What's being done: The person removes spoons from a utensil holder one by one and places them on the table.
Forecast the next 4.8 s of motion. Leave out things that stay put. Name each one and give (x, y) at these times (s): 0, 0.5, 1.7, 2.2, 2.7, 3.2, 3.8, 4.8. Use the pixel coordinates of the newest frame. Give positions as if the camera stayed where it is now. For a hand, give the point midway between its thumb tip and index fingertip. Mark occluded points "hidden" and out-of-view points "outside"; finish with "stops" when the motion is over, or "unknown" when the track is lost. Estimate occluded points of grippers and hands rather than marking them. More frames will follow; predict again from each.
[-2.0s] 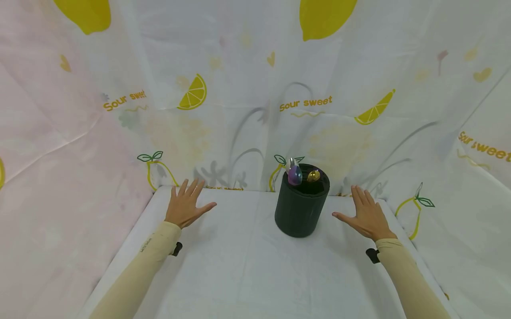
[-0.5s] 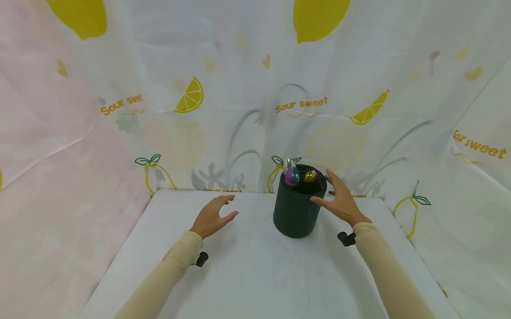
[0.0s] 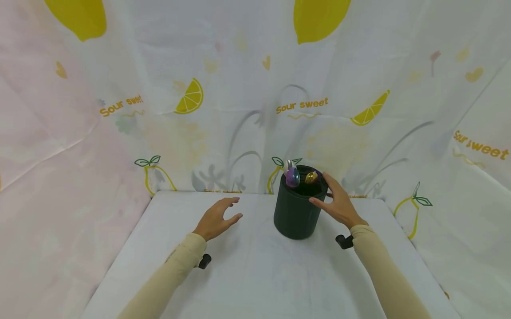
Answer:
iridescent purple spoon: (292, 178) (292, 178) (294, 178) (300, 181) (301, 182) (304, 177) (301, 163) (260, 164)
left hand: (236, 208) (252, 196) (286, 179) (290, 181) (292, 181) (295, 177) (291, 157) (248, 151)

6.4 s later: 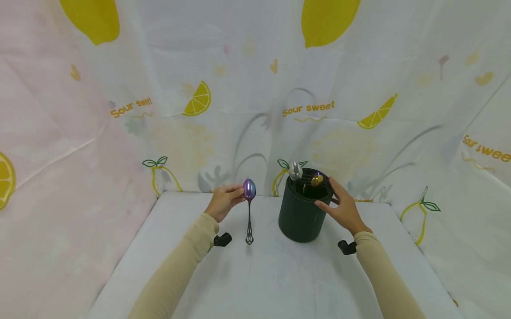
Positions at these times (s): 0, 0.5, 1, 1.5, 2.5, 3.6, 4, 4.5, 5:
iridescent purple spoon: (249, 209) (247, 214) (249, 217) (254, 225) (263, 226) (253, 232) (249, 233) (250, 248) (250, 248)
left hand: (241, 190) (243, 198) (242, 205) (245, 212) (248, 217) (247, 222) (243, 223) (235, 216) (239, 201)

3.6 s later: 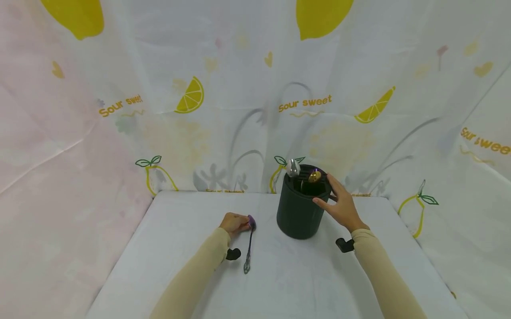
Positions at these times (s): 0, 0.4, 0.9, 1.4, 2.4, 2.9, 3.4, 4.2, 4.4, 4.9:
iridescent purple spoon: (250, 242) (245, 243) (248, 273) stops
small silver spoon: (302, 184) (302, 184) (302, 184) (302, 184) (302, 184) (302, 184) (303, 183) (304, 181) (303, 177) (302, 173)
left hand: (245, 220) (241, 222) (232, 215) (236, 200) (281, 182) (295, 185) (299, 185) (299, 182) (299, 177) (297, 168)

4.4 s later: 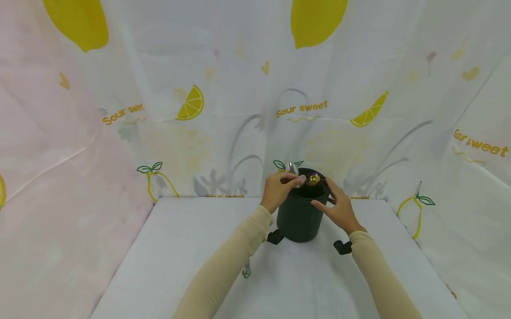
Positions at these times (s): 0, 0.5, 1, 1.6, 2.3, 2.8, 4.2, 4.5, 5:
small silver spoon: (302, 180) (300, 176) (298, 171) (280, 169) (253, 184) (244, 206) (229, 230) (229, 232) (229, 236)
left hand: (297, 179) (295, 170) (290, 163) (271, 159) (243, 167) (234, 186) (222, 208) (222, 210) (224, 216)

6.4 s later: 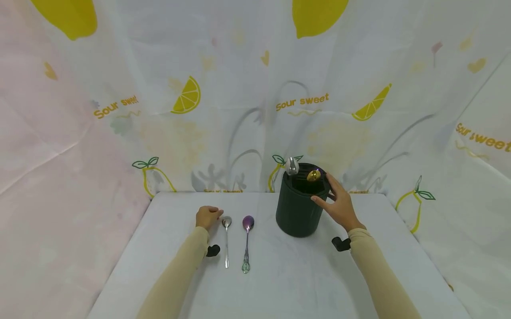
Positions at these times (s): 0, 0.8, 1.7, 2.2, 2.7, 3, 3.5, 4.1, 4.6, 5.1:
gold spoon: (314, 175) (314, 175) (314, 175) (314, 175) (314, 174) (314, 175) (315, 176) (315, 172) (315, 168) (313, 164)
left hand: (216, 211) (230, 186) (286, 175) (303, 178) (306, 177) (306, 177) (307, 179) (306, 172) (310, 161) (306, 153)

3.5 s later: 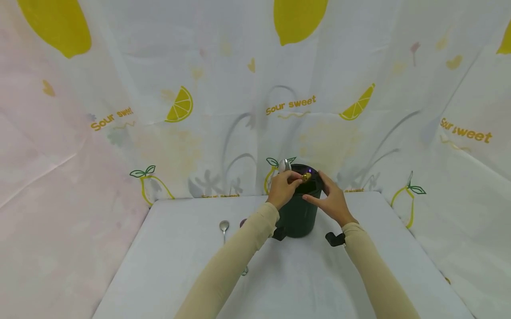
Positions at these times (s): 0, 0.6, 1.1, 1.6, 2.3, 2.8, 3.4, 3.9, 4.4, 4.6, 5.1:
gold spoon: (307, 176) (305, 173) (304, 168) (300, 164) (285, 164) (262, 174) (242, 190) (225, 200) (210, 211) (206, 215) (203, 226)
left hand: (298, 179) (297, 172) (298, 162) (293, 154) (276, 146) (252, 154) (228, 170) (212, 180) (196, 189) (193, 193) (190, 203)

